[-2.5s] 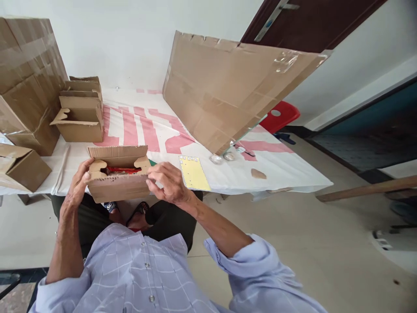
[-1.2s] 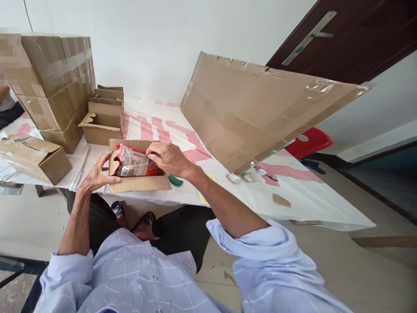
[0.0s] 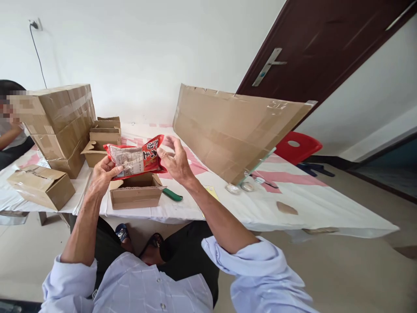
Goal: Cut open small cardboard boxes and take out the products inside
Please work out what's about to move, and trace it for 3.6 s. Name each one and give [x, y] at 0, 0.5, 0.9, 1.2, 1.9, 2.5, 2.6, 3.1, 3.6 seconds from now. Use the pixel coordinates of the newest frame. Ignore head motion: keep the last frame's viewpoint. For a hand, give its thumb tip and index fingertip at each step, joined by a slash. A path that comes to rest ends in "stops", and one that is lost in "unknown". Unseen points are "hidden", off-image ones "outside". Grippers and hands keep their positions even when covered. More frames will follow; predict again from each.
red snack packet: [134, 158] [136, 155] [132, 156] [133, 155] [134, 156] [133, 151] [133, 153] [134, 152] [173, 146]
left hand: [127, 167]/[124, 155] [122, 154]/[119, 153] [120, 156]/[117, 155] [117, 156]/[116, 156] [121, 159]/[117, 160] [120, 153]/[116, 152] [120, 155]/[117, 153] [121, 154]/[119, 153] [118, 172]/[117, 166]
right hand: [155, 149]/[158, 141] [155, 153]/[149, 157] [153, 154]/[147, 160] [148, 155]/[148, 162] [151, 152]/[148, 158] [153, 149]/[145, 152] [151, 151]/[144, 155] [148, 155]/[147, 156] [188, 154]/[183, 155]

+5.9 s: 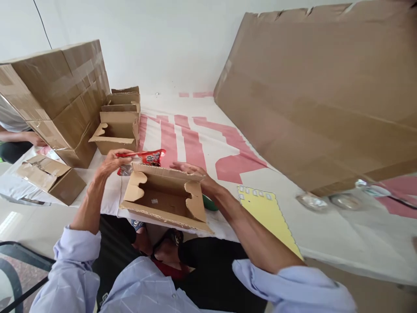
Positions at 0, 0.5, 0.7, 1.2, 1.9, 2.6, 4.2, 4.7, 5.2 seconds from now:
small open cardboard box: [163, 189] [166, 195] [166, 195] [179, 194] [178, 192] [179, 194] [125, 130] [126, 131] [121, 126]
red snack packet: [142, 159] [121, 157] [124, 163] [122, 159] [118, 151] [122, 130] hidden hidden hidden
small open cardboard box: [116, 134] [116, 134] [116, 134] [116, 134] [116, 134] [122, 114] [121, 106] stops
left hand: [132, 161]/[133, 155] [111, 159]/[100, 148] [117, 166]/[113, 165] [112, 158]/[120, 157] [127, 165]/[120, 162] [131, 142]/[126, 139] [106, 141]/[114, 136] [135, 154]/[134, 155] [129, 136]/[127, 144]

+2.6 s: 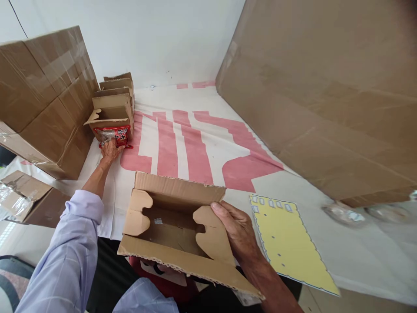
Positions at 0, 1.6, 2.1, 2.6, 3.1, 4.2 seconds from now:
small open cardboard box: [179, 228] [113, 139] [115, 140] [109, 133] hidden [90, 154]
small open cardboard box: [111, 116] [109, 107] stops
left hand: [124, 147]/[118, 144] [93, 152]/[102, 145] [128, 163]/[128, 164] [120, 141]/[120, 151] unknown
right hand: [209, 202]/[214, 219] [174, 221]/[168, 216] [174, 223]/[165, 219] [174, 221]/[164, 217] [174, 220]/[164, 217] [199, 214]/[200, 207]

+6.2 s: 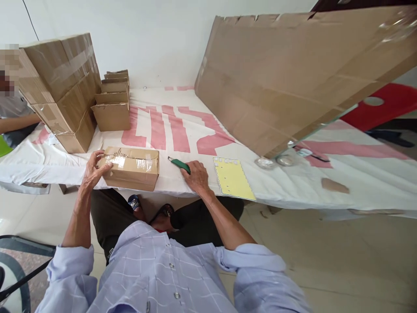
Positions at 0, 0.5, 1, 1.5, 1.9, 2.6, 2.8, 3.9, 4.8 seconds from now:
small taped cardboard box: [105, 165] [139, 169] [141, 170] [143, 171] [142, 171] [144, 171] [144, 172] [148, 169] [148, 169]
right hand: [183, 169]/[183, 168] [183, 169]/[183, 168] [183, 169]/[183, 167] [183, 168]/[183, 167] [183, 169]/[183, 165] [183, 169]/[183, 166] [184, 170]/[184, 166] [135, 178]/[135, 177] [135, 178]/[135, 179]

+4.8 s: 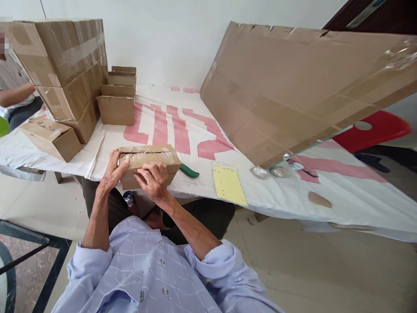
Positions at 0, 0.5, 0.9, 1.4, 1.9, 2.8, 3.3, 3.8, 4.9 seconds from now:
small taped cardboard box: [149, 164] [149, 164] [149, 164] [149, 164] [149, 165] [150, 166] [151, 166] [161, 166] [154, 160]
left hand: [128, 159]/[129, 153] [128, 160]/[129, 153] [129, 159]/[129, 151] [129, 159]/[130, 152] [130, 162]/[131, 153] [137, 168]/[132, 153] [135, 169]/[131, 155] [146, 186]/[143, 154] [159, 186]/[145, 142]
right hand: [135, 172]/[135, 173] [139, 170]/[136, 174] [138, 171]/[136, 173] [138, 170]/[135, 172] [141, 179]/[137, 181] [137, 201]/[141, 209] [158, 195]/[155, 201] [171, 177]/[176, 155] [158, 151]/[145, 155]

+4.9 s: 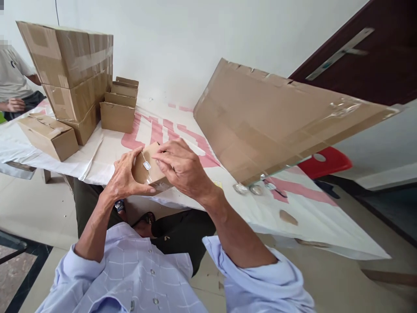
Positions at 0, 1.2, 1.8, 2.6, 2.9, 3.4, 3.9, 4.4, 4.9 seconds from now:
small taped cardboard box: [154, 167] [156, 169] [149, 167] [142, 165] [141, 166] [141, 165] [137, 167] [131, 169] [135, 171]
small white sticker: [147, 165] [152, 167] [240, 165] [210, 173] [209, 174] [208, 174] hidden hidden hidden
right hand: [159, 158]/[146, 161] [151, 158]/[150, 167] [239, 167]/[239, 169] [216, 175]/[210, 175] stops

